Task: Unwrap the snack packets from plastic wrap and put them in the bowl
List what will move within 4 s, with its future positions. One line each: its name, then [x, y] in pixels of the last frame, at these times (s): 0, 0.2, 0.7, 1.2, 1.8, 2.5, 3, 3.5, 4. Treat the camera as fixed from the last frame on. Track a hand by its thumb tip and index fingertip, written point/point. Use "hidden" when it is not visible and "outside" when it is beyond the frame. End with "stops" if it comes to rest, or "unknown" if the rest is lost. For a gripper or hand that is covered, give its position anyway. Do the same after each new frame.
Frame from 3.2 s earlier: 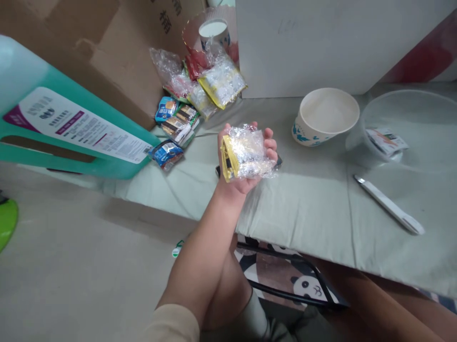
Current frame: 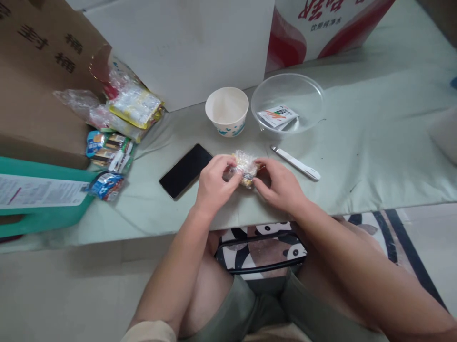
yellow snack packets: [245, 171] [259, 164] [251, 174] [252, 173] [251, 167] [256, 165] stops
clear plastic wrap: [244, 166] [245, 166] [233, 171] [237, 170] [235, 168] [240, 170] [245, 173] [243, 174] [241, 174]
left hand: [242, 171]/[238, 168] [233, 162]/[228, 170] [217, 162]/[212, 162] [203, 160]/[201, 159] [224, 162]/[219, 165] [190, 152]/[190, 158] [193, 178]/[177, 154] [167, 178]/[151, 160] [196, 175]/[180, 154]
right hand: [254, 180]/[252, 163] [253, 178]/[257, 152] [261, 171]/[254, 158] [283, 158]/[286, 158] [251, 176]/[252, 169] [322, 148]/[324, 148] [304, 157]/[316, 148] [295, 159]/[305, 150] [292, 161]/[301, 151]

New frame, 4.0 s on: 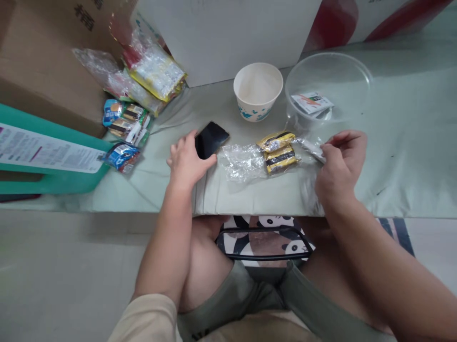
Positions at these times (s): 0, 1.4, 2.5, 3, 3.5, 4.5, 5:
yellow snack packets: [278, 153] [278, 153] [273, 161] [347, 121] [334, 88] stops
clear plastic wrap: [261, 161] [263, 163] [255, 179] [260, 160] [251, 150] [272, 164] [279, 174]
left hand: [214, 157]/[199, 132] [242, 158]/[243, 160] [263, 173]/[251, 182] [229, 159]/[222, 167] [221, 152]/[216, 159] [221, 172]/[225, 149] [238, 161]/[241, 159]
right hand: [323, 152]/[336, 142] [302, 159]/[295, 159] [268, 175]/[270, 142] [322, 133]/[351, 97] [300, 188]/[298, 153] [329, 156]/[331, 157] [328, 148]/[328, 156]

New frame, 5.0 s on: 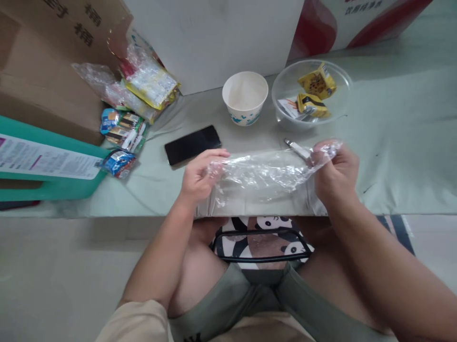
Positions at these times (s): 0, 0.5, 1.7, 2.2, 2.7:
clear plastic wrap: [266, 176] [244, 164] [260, 165] [265, 166] [249, 167]
left hand: [224, 165]/[229, 163] [205, 147]/[206, 153] [208, 153]/[209, 154] [221, 171]/[221, 162] [192, 148]/[197, 152]
right hand: [310, 150]/[311, 158] [285, 153]/[284, 144] [309, 148]/[319, 132] [309, 149]/[320, 133] [297, 155]/[305, 134]

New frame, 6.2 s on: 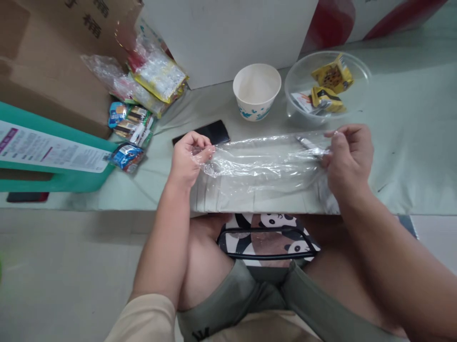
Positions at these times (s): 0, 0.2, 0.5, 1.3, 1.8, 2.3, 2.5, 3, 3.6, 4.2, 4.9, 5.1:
clear plastic wrap: [263, 166] [253, 161] [256, 163] [262, 170] [253, 173] [244, 168] [249, 162] [265, 150] [262, 154] [260, 151] stops
left hand: [221, 149]/[199, 148] [212, 141]/[189, 145] [214, 144]/[196, 144] [219, 153]/[210, 144] [222, 161]/[211, 168] [202, 143]/[186, 156] [208, 142]/[196, 134] [235, 165]/[219, 130] [224, 141]/[222, 148] [227, 151]/[224, 144] [240, 164]/[223, 145] [237, 162]/[221, 145]
right hand: [330, 137]/[330, 136] [302, 153]/[310, 136] [318, 145]/[313, 156] [365, 140]/[320, 173] [295, 157]/[296, 140] [300, 157]/[300, 163] [302, 149]/[301, 154] [315, 134]/[315, 144] [305, 150]/[303, 151] [270, 169]/[269, 170] stops

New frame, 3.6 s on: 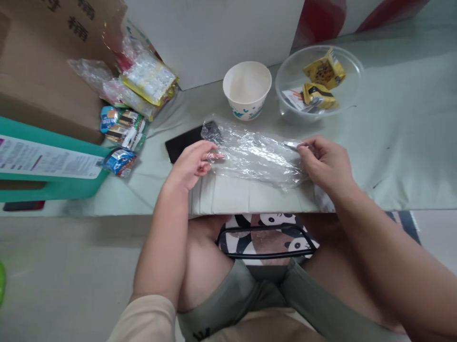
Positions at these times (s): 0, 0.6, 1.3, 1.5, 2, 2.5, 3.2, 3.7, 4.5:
left hand: [216, 143]/[214, 150] [219, 153]/[216, 146] [232, 166]/[215, 147] [229, 165]/[213, 147] [223, 166]/[213, 152] [221, 162]/[211, 148] [214, 156]/[206, 154] [212, 157]/[199, 149] [216, 161]/[206, 148]
right hand: [298, 149]/[297, 150] [264, 169]/[264, 170] stops

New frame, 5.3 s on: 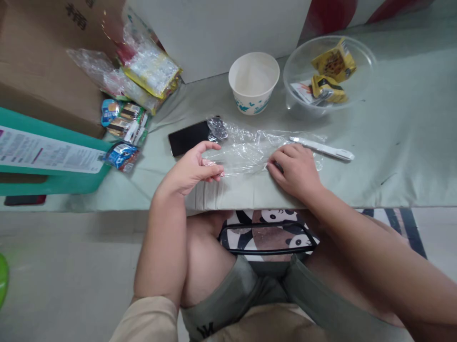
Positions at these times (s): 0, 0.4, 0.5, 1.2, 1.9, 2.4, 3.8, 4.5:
clear plastic wrap: [256, 151] [255, 150] [255, 150] [258, 148] [253, 161] [252, 165] stops
left hand: [227, 171]/[219, 151] [222, 173]/[214, 154] [221, 175]/[212, 157] [227, 159]/[218, 171] [215, 165]/[217, 156] [224, 153]/[220, 150] [221, 152]/[216, 148] [229, 163]/[222, 152]
right hand: [268, 162]/[270, 166] [268, 163]/[269, 165] [268, 163]/[269, 166] [274, 165]/[267, 167] [276, 173]/[271, 179] [274, 179]/[272, 185] stops

